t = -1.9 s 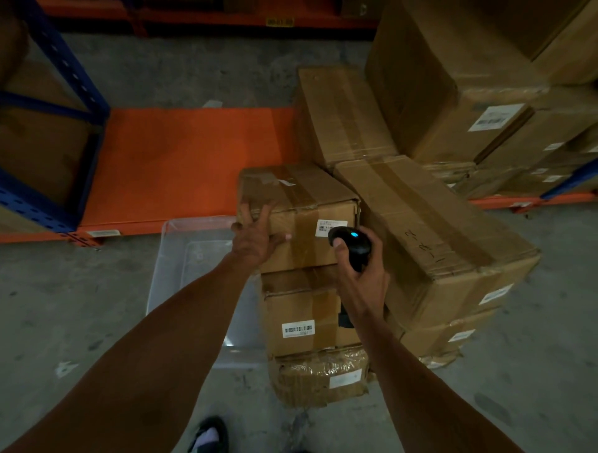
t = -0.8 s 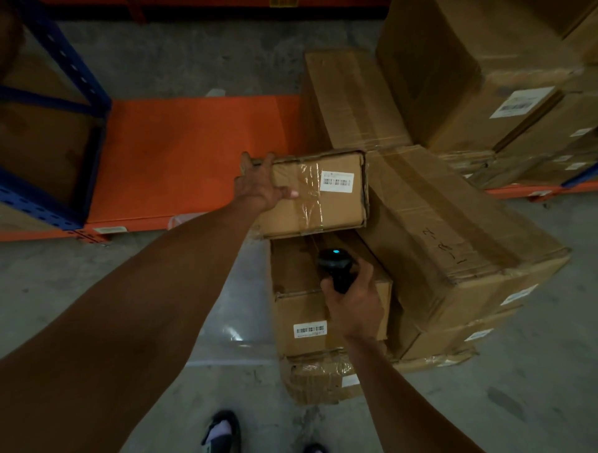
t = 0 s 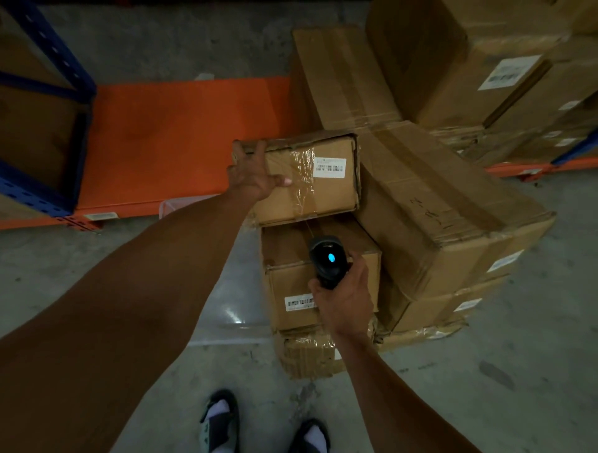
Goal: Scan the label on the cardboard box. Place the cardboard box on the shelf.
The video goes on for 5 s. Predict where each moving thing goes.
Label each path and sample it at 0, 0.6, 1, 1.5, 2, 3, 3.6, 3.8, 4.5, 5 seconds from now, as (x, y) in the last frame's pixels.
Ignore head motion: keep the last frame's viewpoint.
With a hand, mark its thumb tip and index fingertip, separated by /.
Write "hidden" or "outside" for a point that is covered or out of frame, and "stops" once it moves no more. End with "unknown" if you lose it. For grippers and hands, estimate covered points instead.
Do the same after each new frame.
flat cardboard box with barcode label: (299, 179) (291, 169) (291, 165) (293, 173) (292, 160) hidden hidden hidden hidden hidden
left hand: (291, 180)/(265, 143) (283, 165)/(262, 130) (268, 135)/(243, 117) (254, 135)/(236, 130) (236, 113)/(221, 109) unknown
right hand: (312, 281)/(348, 254) (320, 159)/(361, 140) (310, 120)/(339, 114) (318, 125)/(333, 115) (335, 111)/(349, 94) unknown

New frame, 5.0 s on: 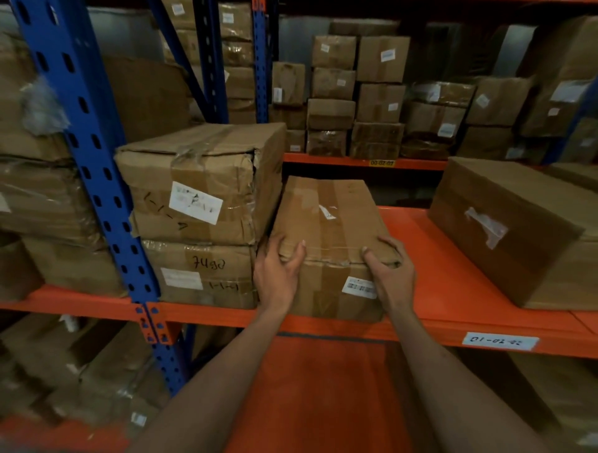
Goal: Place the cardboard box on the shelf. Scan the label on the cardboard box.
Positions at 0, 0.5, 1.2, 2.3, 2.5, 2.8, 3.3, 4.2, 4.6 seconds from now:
flat cardboard box with barcode label: (332, 250) (330, 249) (322, 249) (319, 266) (319, 266) (319, 266) hidden hidden hidden
left hand: (302, 242)/(287, 236) (311, 264)/(283, 239) (300, 269)/(271, 247) outside outside outside outside outside outside
right hand: (366, 248)/(376, 238) (360, 249)/(375, 237) (346, 260)/(353, 237) outside outside outside outside outside outside

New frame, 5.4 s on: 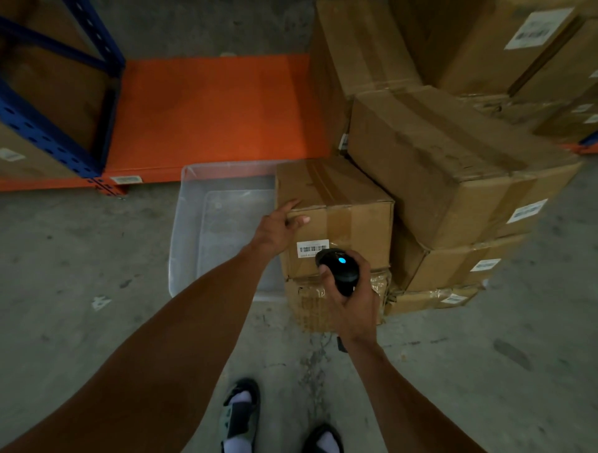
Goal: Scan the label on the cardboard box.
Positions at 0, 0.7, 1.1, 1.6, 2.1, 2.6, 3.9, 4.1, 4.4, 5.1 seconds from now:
black handheld barcode scanner: (340, 276) (355, 262) (351, 269) (355, 285) (431, 193) (488, 135) (484, 154) (500, 165) (495, 179) (494, 183)
left hand: (308, 217)/(300, 199) (305, 200)/(302, 186) (320, 216)/(301, 191) (330, 220)/(306, 192) (327, 222)/(297, 196) (326, 223)/(296, 198) (321, 219)/(297, 197) (326, 217)/(295, 192) stops
right hand: (323, 269)/(345, 251) (338, 257)/(361, 238) (334, 265)/(354, 247) (342, 278)/(358, 263) (400, 204)/(434, 169) (454, 133)/(485, 116) (472, 161)/(489, 162) (492, 160)/(495, 180) (468, 187)/(504, 180) (463, 196)/(520, 170)

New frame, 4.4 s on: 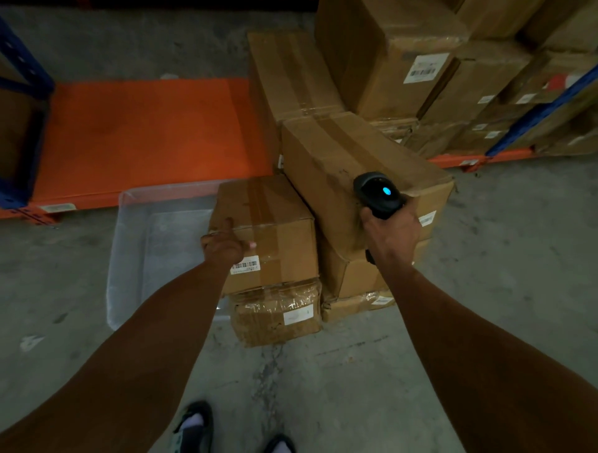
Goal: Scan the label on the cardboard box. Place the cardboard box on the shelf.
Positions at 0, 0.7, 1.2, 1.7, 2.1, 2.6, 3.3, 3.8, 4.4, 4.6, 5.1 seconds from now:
black handheld barcode scanner: (379, 201) (379, 204) (377, 217) stops
cardboard box with barcode label: (265, 234) (265, 234) (265, 234) (262, 236) (264, 237) (242, 232) hidden hidden hidden hidden hidden
left hand: (256, 240)/(227, 217) (256, 240)/(227, 219) (257, 244)/(230, 221) (247, 231)/(217, 211) (228, 217)/(211, 210) (185, 209)/(177, 196) unknown
right hand: (362, 208)/(392, 200) (359, 215)/(402, 191) (301, 206)/(334, 175) (272, 218)/(299, 204) (277, 210)/(292, 205) (261, 198)/(280, 190) unknown

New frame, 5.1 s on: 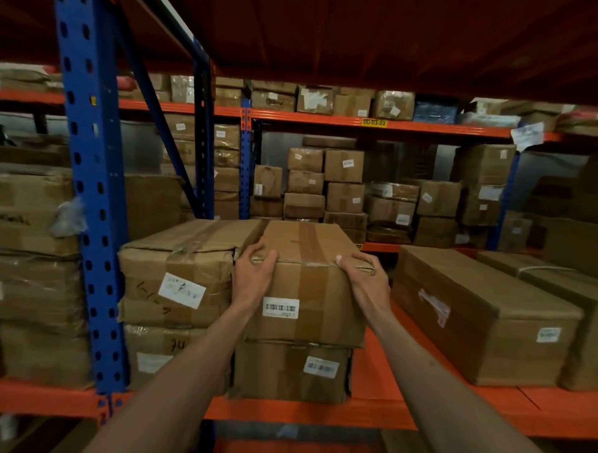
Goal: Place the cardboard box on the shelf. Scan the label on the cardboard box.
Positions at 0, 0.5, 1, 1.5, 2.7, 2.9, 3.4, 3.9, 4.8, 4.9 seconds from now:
left hand: (275, 249)/(266, 241) (280, 254)/(272, 255) (282, 265)/(265, 253) (290, 272)/(272, 254) outside outside outside outside outside outside
right hand: (339, 253)/(350, 252) (334, 255)/(345, 252) (324, 260)/(337, 255) (325, 267)/(329, 253) outside outside outside outside outside outside

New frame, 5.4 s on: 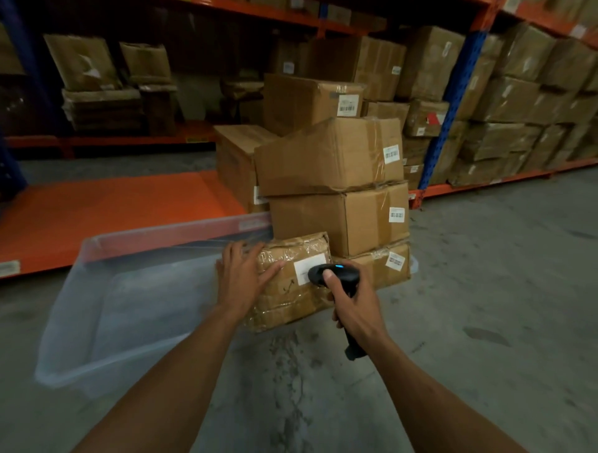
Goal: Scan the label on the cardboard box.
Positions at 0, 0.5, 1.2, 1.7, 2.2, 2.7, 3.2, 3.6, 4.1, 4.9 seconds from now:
black handheld barcode scanner: (341, 288) (325, 278) (327, 283) (324, 279) (325, 273) (327, 263) (348, 189) (363, 113) stops
cardboard box wrapped in shiny tape: (285, 281) (272, 281) (271, 281) (271, 281) (270, 281) (246, 282) (266, 268) (264, 263) (262, 259) (264, 258)
left hand: (281, 262)/(264, 243) (263, 262)/(249, 244) (263, 262)/(249, 244) (265, 264)/(239, 247) (268, 272)/(237, 247) (238, 273)/(212, 247) (263, 251)/(233, 232) (265, 242)/(235, 225) stops
right hand: (328, 271)/(338, 263) (311, 265)/(327, 252) (312, 267)/(328, 257) (309, 263)/(326, 252) (310, 257)/(326, 247) (311, 250)/(330, 239) (334, 184)/(352, 169) (352, 107)/(378, 90) (347, 120)/(377, 102) (306, 150)/(336, 127)

